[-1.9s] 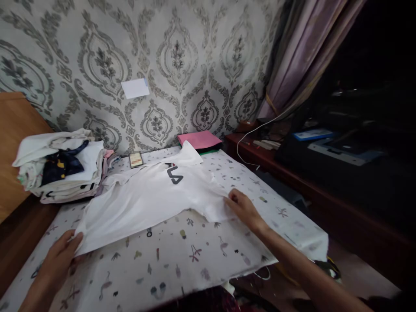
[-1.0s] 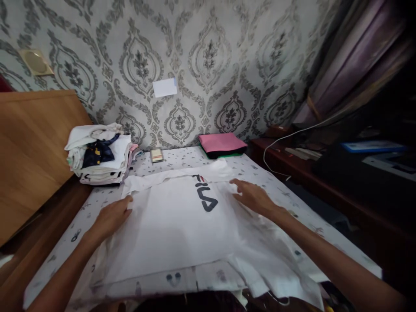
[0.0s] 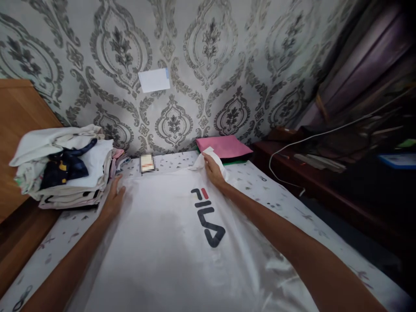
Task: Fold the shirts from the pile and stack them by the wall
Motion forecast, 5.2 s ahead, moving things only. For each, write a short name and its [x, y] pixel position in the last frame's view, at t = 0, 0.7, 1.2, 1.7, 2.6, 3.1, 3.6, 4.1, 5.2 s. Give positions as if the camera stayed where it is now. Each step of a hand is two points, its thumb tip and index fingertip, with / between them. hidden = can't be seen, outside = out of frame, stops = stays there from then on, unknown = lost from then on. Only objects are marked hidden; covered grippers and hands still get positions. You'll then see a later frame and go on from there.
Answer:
white FILA T-shirt: [179, 238] [181, 249] [181, 246] [179, 249] [203, 239] [211, 240] [204, 244] [204, 237] [198, 246]
right hand: [205, 164]/[202, 155] [213, 184]/[207, 178] [253, 212]/[255, 208] [273, 227]/[273, 218] [351, 278]/[339, 288] outside unknown

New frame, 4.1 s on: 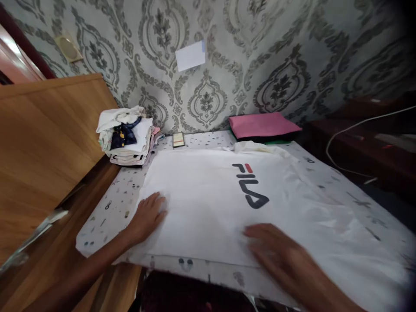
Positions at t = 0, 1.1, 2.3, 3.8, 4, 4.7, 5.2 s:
white FILA T-shirt: [224, 199] [218, 205] [216, 202] [214, 208] [213, 208] [217, 208] [225, 212]
left hand: [163, 211]/[165, 201] [145, 182]/[144, 176] [170, 151]/[171, 151] [158, 172]/[161, 174] [158, 170]/[161, 173] [233, 184]/[235, 177] [252, 176]/[257, 178]
right hand: [260, 250]/[246, 235] [147, 254]/[143, 253] [252, 130]/[245, 131] [286, 147]/[291, 148] [296, 155]/[297, 155] [295, 181]/[285, 179] [307, 180]/[296, 177]

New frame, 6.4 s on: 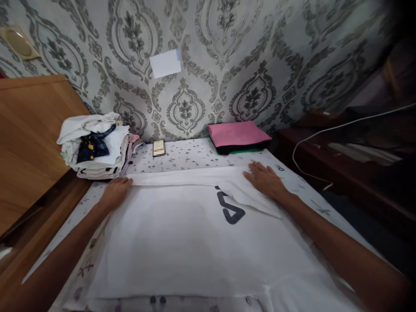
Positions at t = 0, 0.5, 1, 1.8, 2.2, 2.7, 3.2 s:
left hand: [125, 186]/[132, 186] [137, 181]/[139, 181] [162, 184]/[163, 178] [182, 179]/[183, 173] [146, 181]/[146, 173] stops
right hand: [245, 173]/[246, 166] [233, 177]/[230, 172] [227, 201]/[228, 198] [233, 173]/[229, 166] [261, 166]/[258, 160] [270, 166]/[265, 156] [237, 204]/[227, 194]

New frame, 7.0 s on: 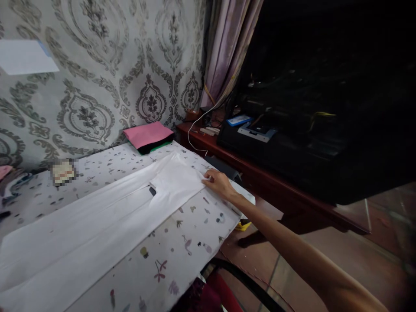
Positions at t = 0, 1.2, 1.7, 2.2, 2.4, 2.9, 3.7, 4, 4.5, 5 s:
white FILA T-shirt: [130, 211] [125, 209] [123, 214] [121, 216] [120, 215] [120, 215] [122, 213] [126, 209] [151, 194] [151, 194]
right hand: [204, 180]/[205, 181] [178, 164]/[177, 165] [176, 162]/[174, 162] [162, 181]/[160, 172] [144, 195]/[140, 184] outside/[34, 307] outside [31, 309]/outside [154, 228]/[145, 226] [162, 220]/[152, 220]

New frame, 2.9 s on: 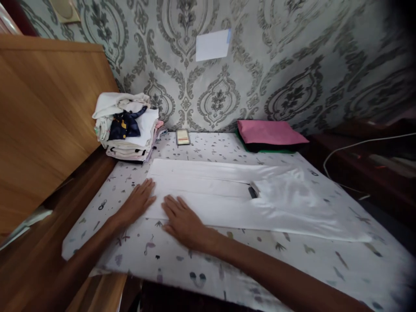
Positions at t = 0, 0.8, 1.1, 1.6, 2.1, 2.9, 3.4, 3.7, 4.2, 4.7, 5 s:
white FILA T-shirt: [228, 193] [227, 193] [239, 193] [254, 195] [252, 195] [257, 196] [253, 194] [254, 196] [255, 198] [257, 198] [259, 198]
left hand: [153, 196]/[155, 182] [158, 160]/[159, 159] [180, 147]/[181, 142] [240, 162]/[232, 159] [240, 160]/[235, 160] [237, 186]/[236, 174] [203, 160]/[201, 159] [205, 159]/[202, 159] [203, 183]/[203, 184] [188, 228]/[200, 223] [187, 230]/[196, 226]
right hand: [161, 226]/[161, 205] [137, 215]/[138, 217] [174, 208]/[170, 204] [254, 228]/[246, 219] [267, 230]/[255, 220] [262, 199]/[250, 192] [224, 168]/[222, 162] [222, 168]/[222, 162] [221, 169]/[221, 163] [212, 190]/[212, 181] [212, 193]/[211, 182]

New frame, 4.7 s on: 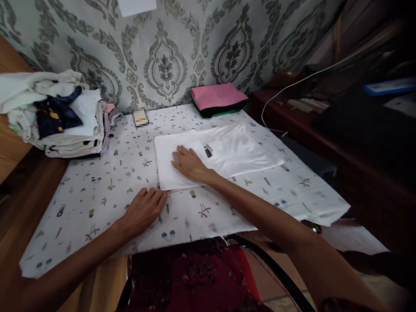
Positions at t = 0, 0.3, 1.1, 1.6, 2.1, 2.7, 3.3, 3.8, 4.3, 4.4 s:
white FILA T-shirt: [209, 156] [210, 156] [210, 154] [222, 150] [268, 144] [250, 150] [233, 156] [233, 155] [235, 152] [235, 150]
left hand: [155, 199]/[166, 192] [154, 202]/[163, 196] [162, 141]/[157, 141] [171, 117]/[165, 113] unknown
right hand: [173, 160]/[173, 153] [173, 164]/[173, 154] [168, 191]/[165, 189] [194, 173]/[189, 171] [303, 149]/[301, 155] [297, 147]/[292, 143] [232, 126]/[231, 122] stops

